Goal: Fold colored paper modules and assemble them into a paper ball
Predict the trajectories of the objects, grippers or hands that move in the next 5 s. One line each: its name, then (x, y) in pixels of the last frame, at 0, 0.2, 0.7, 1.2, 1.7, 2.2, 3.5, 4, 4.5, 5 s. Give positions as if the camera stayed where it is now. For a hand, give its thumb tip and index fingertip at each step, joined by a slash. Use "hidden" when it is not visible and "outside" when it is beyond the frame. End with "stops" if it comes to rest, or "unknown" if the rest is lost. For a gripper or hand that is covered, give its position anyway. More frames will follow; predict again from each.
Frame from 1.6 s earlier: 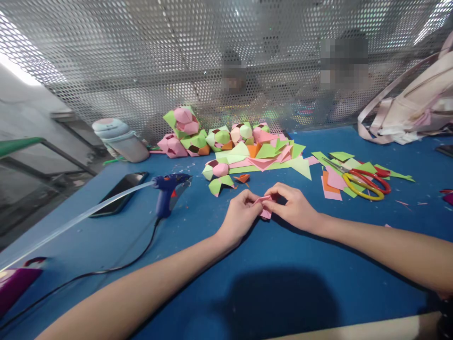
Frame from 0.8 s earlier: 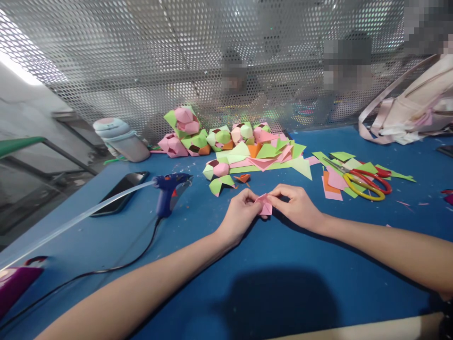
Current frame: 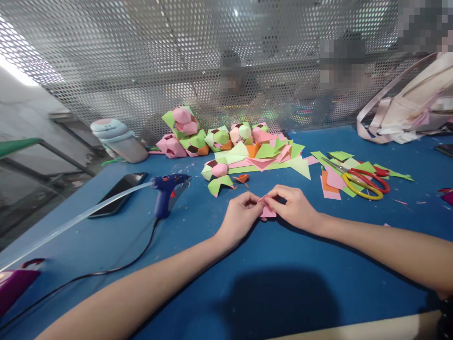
pink folded paper module: (268, 210) (265, 206) (260, 203) (267, 212) (263, 205) (267, 211) (264, 208) (261, 205) stops
left hand: (267, 200)/(264, 206) (264, 202)/(263, 204) (259, 204)/(256, 205) (263, 208)/(260, 210) (264, 200)/(261, 201) (266, 200)/(272, 203) (262, 202)/(263, 202) (259, 200)/(259, 201) (258, 195)/(260, 192) (259, 206)/(265, 200)
right hand: (268, 199)/(268, 205) (268, 202)/(269, 207) (265, 205)/(270, 210) (267, 201)/(266, 207) (267, 198)/(269, 204) (270, 197)/(268, 203) (265, 202)/(267, 209) (266, 198)/(264, 205) (268, 197)/(270, 205) (271, 182)/(268, 192)

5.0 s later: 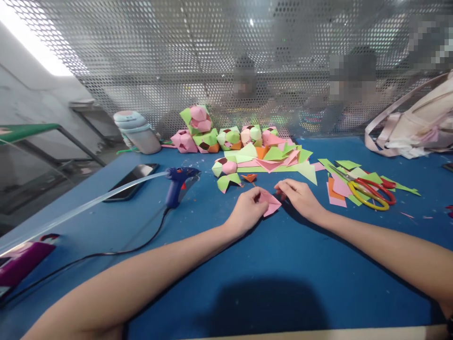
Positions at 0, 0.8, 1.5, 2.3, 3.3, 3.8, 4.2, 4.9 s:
pink folded paper module: (270, 202) (274, 206) (269, 196) (281, 182) (279, 187) (274, 199) stops
orange folded paper module: (250, 178) (255, 177) (261, 189) (269, 202) (274, 197) (274, 191) (275, 189) (270, 194)
left hand: (266, 205)/(272, 200) (268, 204)/(276, 203) (270, 190)/(269, 192) (266, 200)/(272, 195) (271, 194)/(266, 194) (274, 191)/(269, 192) (276, 193)/(273, 192) (278, 197)/(274, 193)
right hand: (280, 183)/(276, 192) (267, 183)/(261, 186) (281, 194)/(276, 192) (286, 179)/(285, 182) (283, 185)/(284, 188) (278, 194)/(280, 199) (280, 191)/(285, 195) (277, 192)/(288, 200)

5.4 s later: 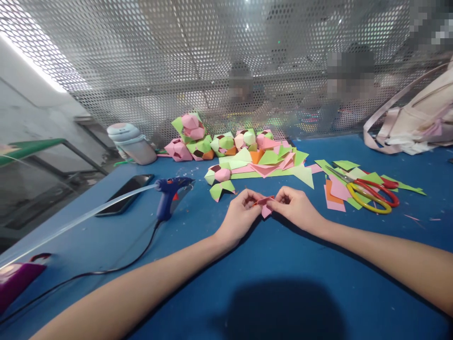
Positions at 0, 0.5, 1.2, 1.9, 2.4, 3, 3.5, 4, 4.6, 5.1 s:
pink folded paper module: (265, 207) (268, 214) (260, 206) (265, 209) (263, 201) (263, 205) (266, 208) (268, 216) (260, 217) (228, 308)
orange folded paper module: (260, 202) (264, 205) (255, 210) (263, 217) (263, 211) (261, 212) (269, 217) (272, 223) (259, 228) (223, 339)
left hand: (266, 204)/(262, 202) (268, 206)/(269, 206) (259, 204)/(258, 202) (264, 207)/(264, 204) (262, 197)/(261, 202) (261, 202)/(266, 200) (265, 203)/(270, 203) (270, 208)/(271, 217) (254, 219)/(257, 220) (213, 309)/(232, 295)
right hand: (267, 203)/(278, 206) (272, 203)/(271, 208) (268, 212)/(268, 207) (272, 204)/(272, 211) (271, 200)/(274, 206) (272, 202)/(277, 211) (273, 203)/(274, 209) (271, 205)/(271, 210) (255, 189)/(254, 196) (156, 208)/(179, 195)

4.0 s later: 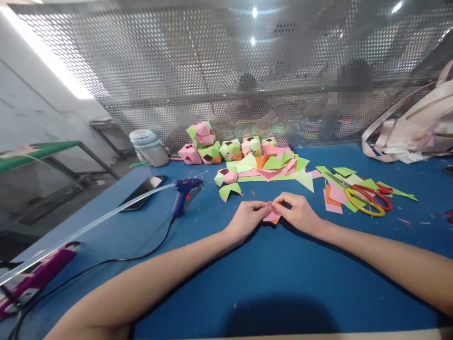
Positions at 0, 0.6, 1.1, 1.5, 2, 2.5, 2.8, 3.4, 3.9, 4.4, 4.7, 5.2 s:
pink folded paper module: (272, 214) (265, 214) (241, 279) (232, 308) (236, 331) (255, 200) (256, 200) (269, 213) (272, 215) (265, 210) stops
orange folded paper module: (275, 221) (265, 224) (238, 302) (226, 333) outside (260, 205) (262, 203) (278, 215) (275, 210) (273, 213) (269, 209) (268, 210)
blue hot glue gun: (184, 193) (184, 193) (185, 191) (188, 188) (233, 198) (292, 198) (284, 204) (289, 192) (289, 194) (292, 199) (287, 211) (288, 215)
left hand: (274, 207)/(275, 215) (260, 215)/(263, 217) (230, 280)/(244, 270) (221, 300)/(237, 295) (230, 308)/(245, 316) (253, 203)/(253, 200) (256, 201)/(256, 197) (269, 214)/(275, 208) (273, 206)/(272, 213) (264, 206)/(264, 210) stops
right hand: (275, 204)/(274, 209) (261, 190)/(260, 196) (173, 205)/(192, 195) (172, 200)/(192, 194) (226, 204)/(226, 211) (287, 209)/(288, 213) (281, 213)/(284, 215) (277, 204)/(278, 207) (280, 204)/(279, 206) (283, 206)/(285, 208) (286, 218)/(291, 220) (289, 225)/(290, 224)

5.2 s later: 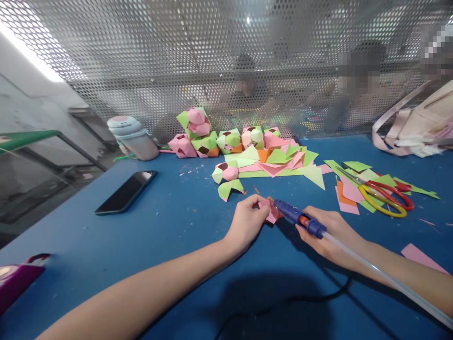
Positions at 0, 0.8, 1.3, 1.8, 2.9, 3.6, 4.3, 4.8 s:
pink folded paper module: (270, 212) (270, 212) (272, 212) (272, 212) (272, 212) (274, 218) (279, 228) (280, 228)
orange folded paper module: (277, 212) (277, 212) (278, 213) (278, 213) (278, 213) (283, 222) (290, 234) (290, 235)
blue hot glue gun: (301, 218) (300, 219) (302, 219) (301, 219) (302, 217) (305, 195) stops
left hand: (270, 205)/(271, 210) (270, 206)/(271, 211) (271, 207)/(272, 211) (271, 208)/(273, 211) (271, 206)/(273, 210) (274, 214)/(275, 216) (282, 222)/(281, 224) (276, 217)/(277, 220)
right hand: (303, 230)/(305, 229) (304, 231)/(307, 230) (305, 231)/(307, 230) (305, 230)/(307, 230) (303, 226)/(311, 230) (301, 204)/(298, 200) (285, 218)/(288, 220) (287, 220)/(287, 219)

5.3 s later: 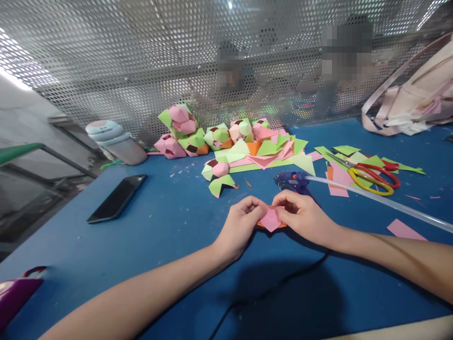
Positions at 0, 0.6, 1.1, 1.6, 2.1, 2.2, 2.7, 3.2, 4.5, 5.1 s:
pink folded paper module: (270, 219) (271, 222) (273, 224) (271, 223) (268, 216) (266, 211) (263, 207) (266, 213) (264, 209) (264, 205)
orange folded paper module: (280, 225) (281, 228) (283, 230) (274, 216) (262, 224) (262, 221) (269, 216) (272, 220) (271, 212) (271, 209)
left hand: (266, 209)/(267, 212) (269, 208)/(270, 213) (272, 212)/(273, 212) (266, 213)/(267, 216) (262, 210)/(259, 208) (262, 208)/(258, 207) (259, 206)/(255, 208) (266, 205)/(266, 201) (261, 201)/(261, 205) (260, 197)/(259, 201)
right hand: (279, 210)/(274, 211) (276, 211)/(278, 214) (277, 214)/(276, 205) (275, 215)/(272, 206) (277, 215)/(269, 210) (277, 216)/(267, 212) (280, 214)/(265, 206) (278, 217)/(261, 203) (297, 209)/(290, 214) (291, 191)/(285, 186)

